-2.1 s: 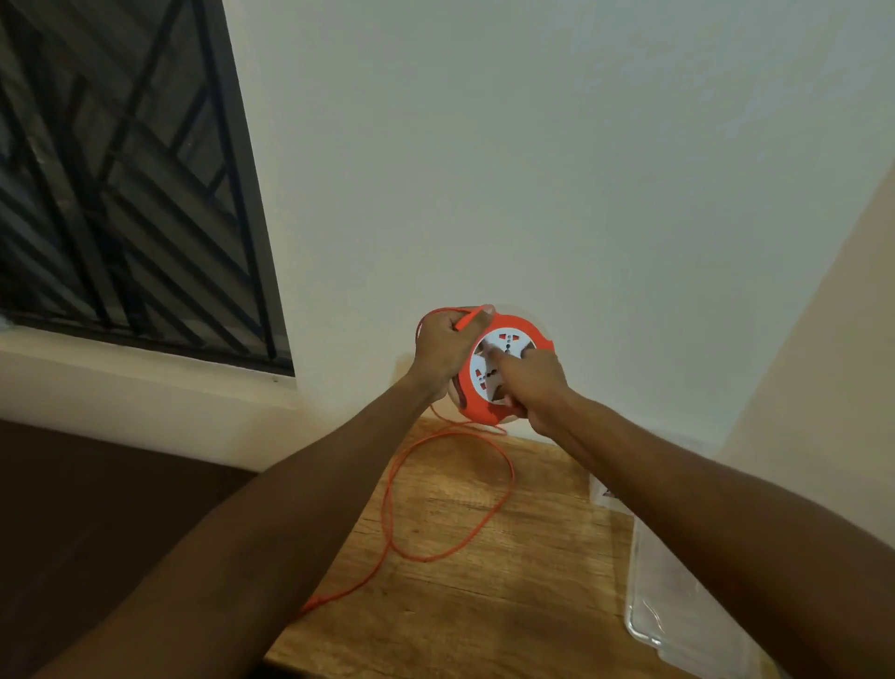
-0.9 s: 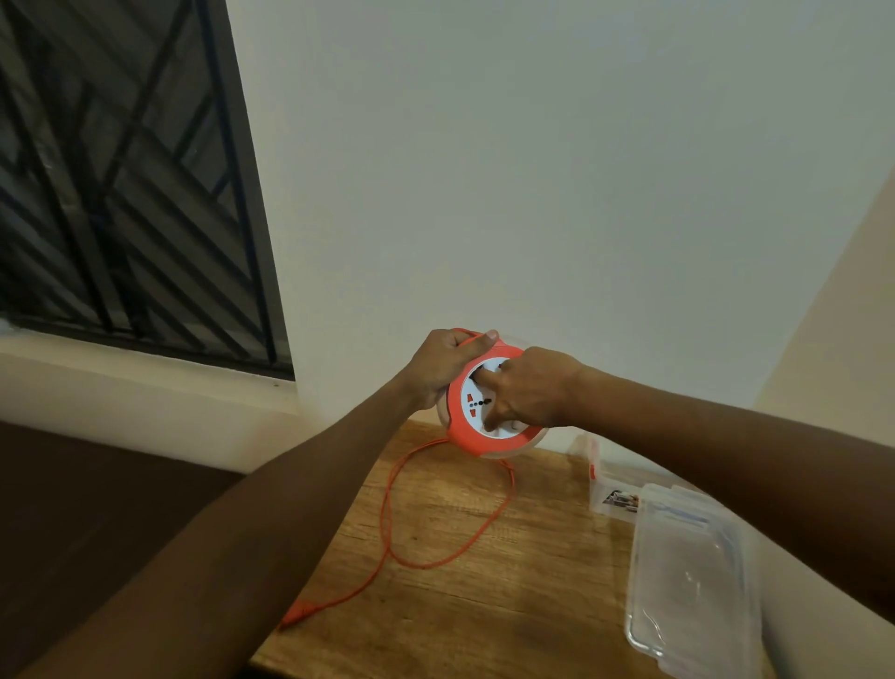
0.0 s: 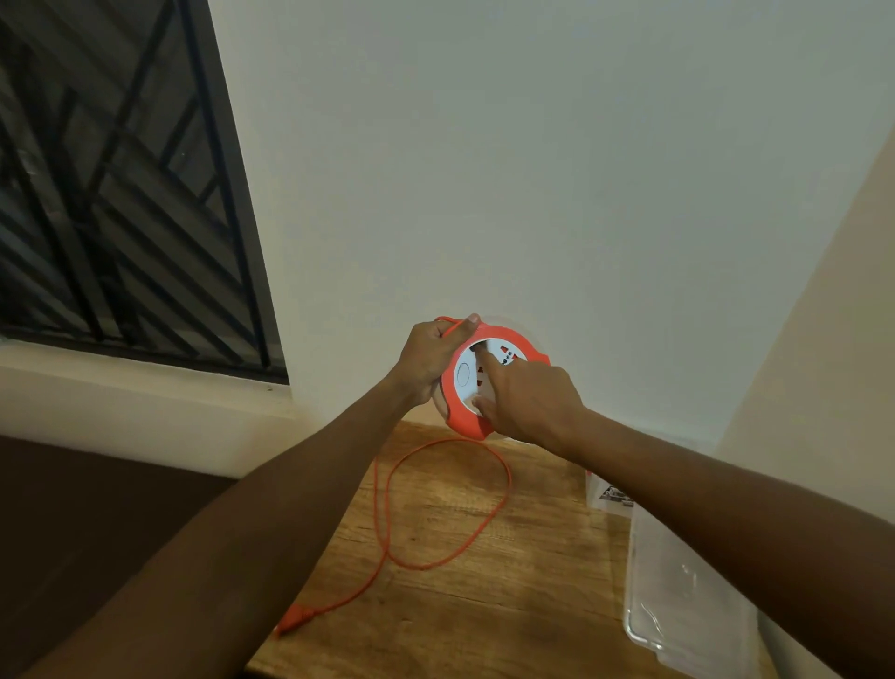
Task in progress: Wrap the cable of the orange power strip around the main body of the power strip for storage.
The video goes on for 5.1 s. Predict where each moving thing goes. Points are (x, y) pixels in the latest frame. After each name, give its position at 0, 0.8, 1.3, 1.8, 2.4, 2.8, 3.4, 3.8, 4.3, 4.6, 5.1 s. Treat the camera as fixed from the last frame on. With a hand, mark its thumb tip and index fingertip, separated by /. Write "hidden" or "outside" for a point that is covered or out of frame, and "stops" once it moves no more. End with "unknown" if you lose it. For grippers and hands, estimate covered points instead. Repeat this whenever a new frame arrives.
orange and white round power strip with cable: (491, 378) (478, 392) (479, 396) (482, 379) (485, 409) (486, 409) (486, 414) (483, 401) (487, 382) (488, 396) (495, 398)
left hand: (471, 317)/(476, 333) (474, 329)/(478, 344) (474, 331)/(479, 347) (472, 316)/(476, 332) (478, 346)/(478, 372) (489, 344)/(487, 371) (486, 346)/(489, 367) (480, 336)/(484, 353) (469, 320)/(476, 339) (476, 331)/(481, 349) (483, 333)/(488, 350)
right hand: (472, 391)/(478, 337) (525, 411)/(464, 398) (510, 428)/(454, 406) (475, 393)/(471, 345) (527, 427)/(498, 412) (529, 427)/(469, 410) (533, 430)/(479, 433) (509, 424)/(454, 407) (478, 394)/(485, 346) (532, 412)/(484, 408) (531, 421)/(464, 401)

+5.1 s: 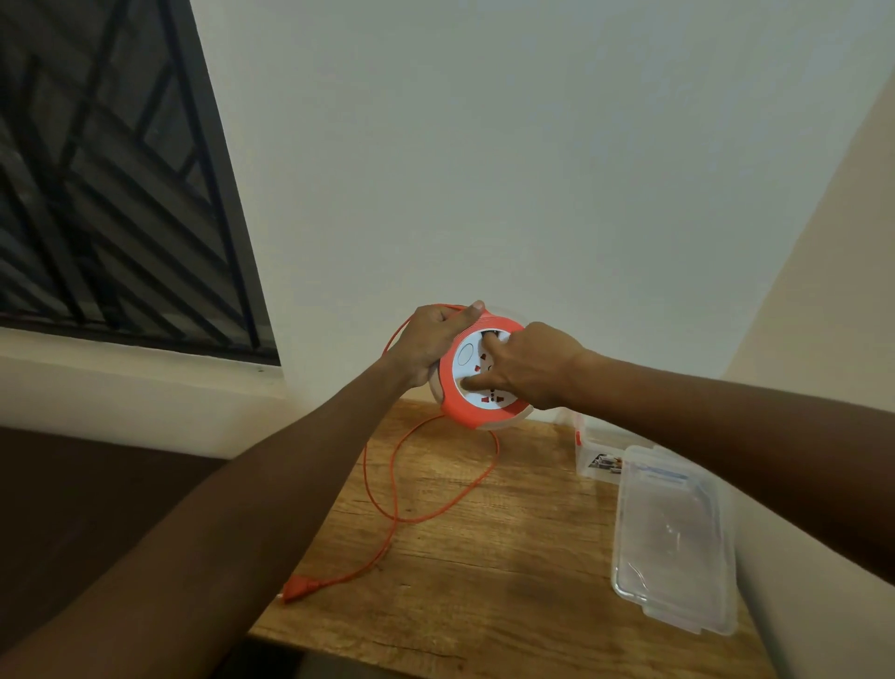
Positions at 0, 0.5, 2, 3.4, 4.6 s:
right hand: (524, 391)/(458, 373) (465, 363)/(482, 324) (511, 391)/(460, 360) (516, 394)/(460, 370) (485, 391)/(489, 337)

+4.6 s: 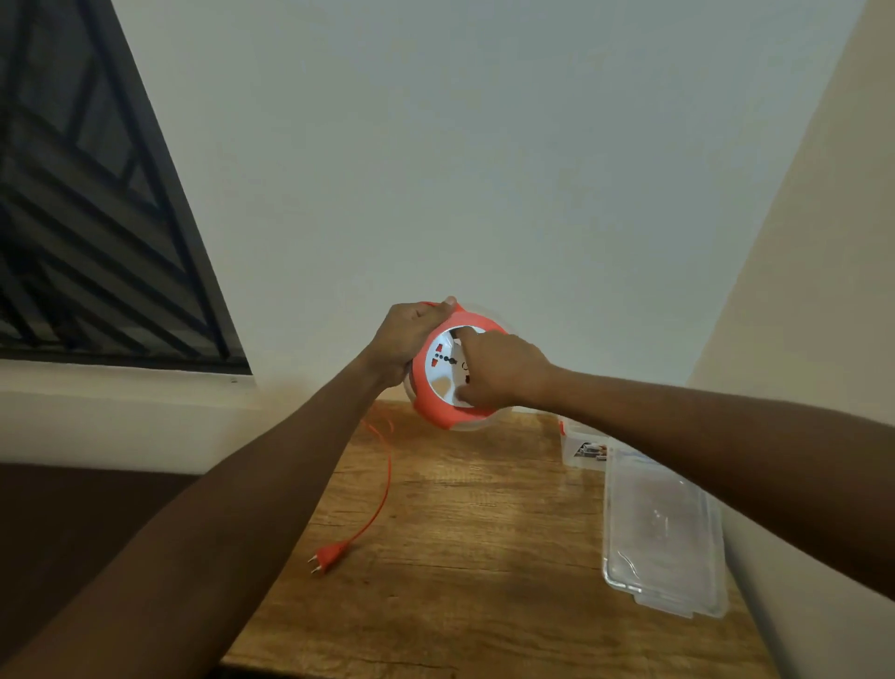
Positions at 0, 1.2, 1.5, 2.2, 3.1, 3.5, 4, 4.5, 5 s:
orange and white round power strip with cable: (460, 367) (459, 377) (453, 378) (450, 374) (453, 383) (457, 347) (458, 367) (461, 372) (454, 368)
left hand: (449, 300)/(459, 321) (453, 309)/(461, 324) (447, 310)/(456, 326) (441, 308)/(446, 328) (454, 310)/(460, 334) (429, 288)/(438, 300) (438, 298)/(447, 313) (445, 307)/(452, 320) (429, 304)/(439, 316)
right hand: (458, 393)/(459, 336) (487, 402)/(431, 368) (448, 394)/(439, 343) (500, 397)/(469, 389) (474, 406)/(427, 391) (454, 337)/(465, 309) (501, 381)/(449, 366) (501, 380)/(434, 368) (482, 389)/(425, 358)

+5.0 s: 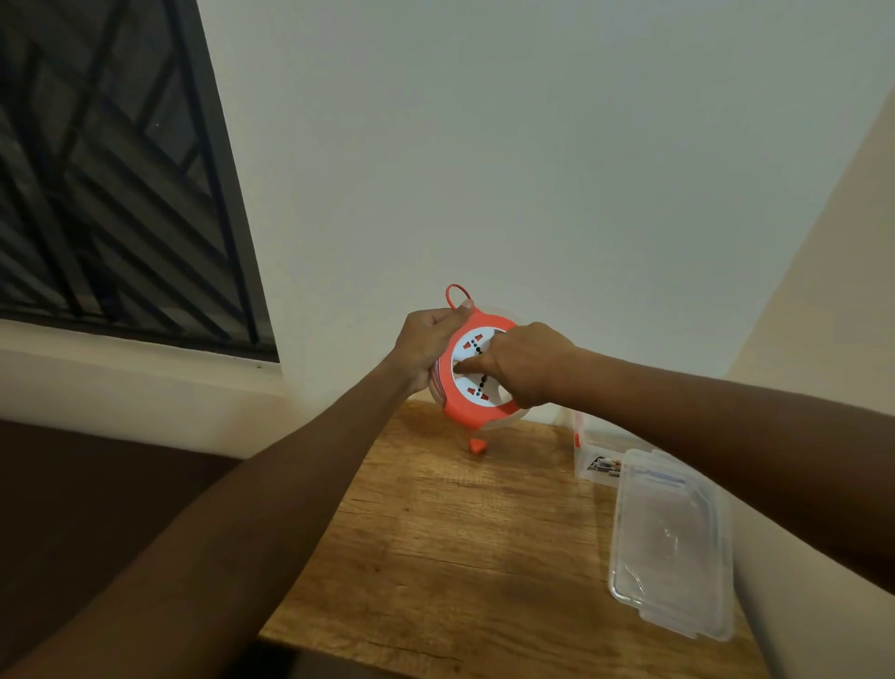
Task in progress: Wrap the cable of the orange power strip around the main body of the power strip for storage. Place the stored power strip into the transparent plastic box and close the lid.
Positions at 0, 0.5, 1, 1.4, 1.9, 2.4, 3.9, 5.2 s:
orange and white round power strip with cable: (484, 368) (478, 364) (476, 363) (483, 375) (488, 364) (481, 367) (500, 343) (405, 415)
left hand: (465, 305)/(473, 318) (459, 303)/(464, 323) (459, 301)/(463, 320) (477, 310)/(479, 330) (473, 304)/(476, 319) (468, 304)/(471, 323) (475, 282)/(482, 297) (378, 409)/(375, 408)
right hand: (509, 391)/(457, 356) (473, 372)/(484, 339) (525, 385)/(480, 376) (522, 387)/(477, 393) (493, 409)/(461, 351) (506, 398)/(469, 347) (475, 360)/(489, 309) (431, 416)/(432, 406)

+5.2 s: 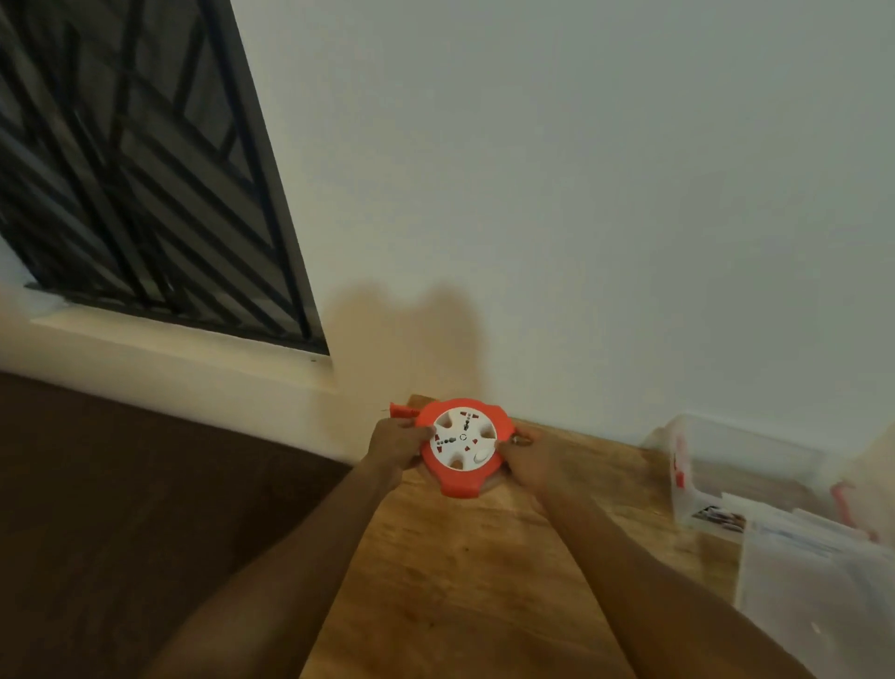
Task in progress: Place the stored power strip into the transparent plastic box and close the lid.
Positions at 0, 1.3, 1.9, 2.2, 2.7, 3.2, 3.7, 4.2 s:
orange and white round power strip with cable: (464, 441) (444, 459) stops
transparent plastic box: (766, 487) (766, 487) (762, 487) (737, 482) (600, 478) (596, 493) (599, 487) (601, 477)
transparent plastic lid: (825, 602) (825, 602) (831, 654) (824, 635) (615, 601) (573, 652) (581, 636) (597, 618)
left hand: (434, 433)/(430, 429) (565, 467)/(557, 445) (707, 494)/(682, 475) (669, 482)/(655, 477) (526, 476)/(515, 465) (522, 501)/(521, 491) (529, 491)/(526, 479) (528, 478)/(533, 470)
right hand: (497, 446)/(498, 432) (560, 522)/(581, 489) (742, 574)/(764, 568) (731, 589)/(744, 582) (582, 671)/(564, 657) outside outside (565, 672)/(554, 665)

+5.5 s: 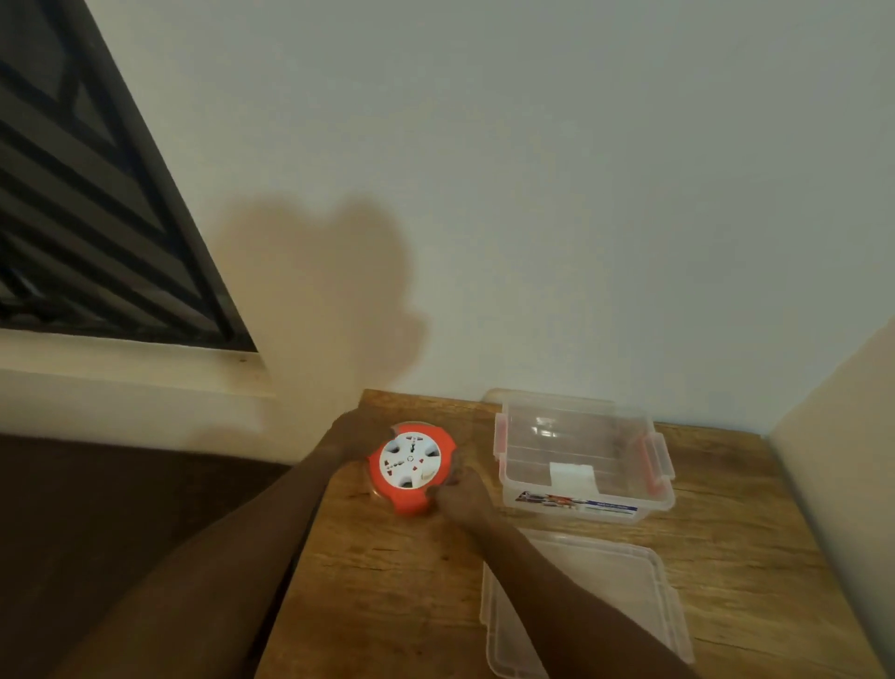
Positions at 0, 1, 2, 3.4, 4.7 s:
orange and white round power strip with cable: (411, 462) (438, 417) (573, 464) (584, 475) (584, 475)
transparent plastic lid: (585, 613) (585, 613) (585, 613) (587, 615) (576, 472)
left hand: (398, 433)/(391, 429) (426, 368)/(419, 368) (566, 464)/(556, 435) (493, 569)/(493, 577) (501, 492)/(491, 451)
right hand: (426, 494)/(435, 460) (456, 432)/(474, 420) (613, 463)/(607, 452) (680, 594)/(687, 608) (648, 499)/(661, 457)

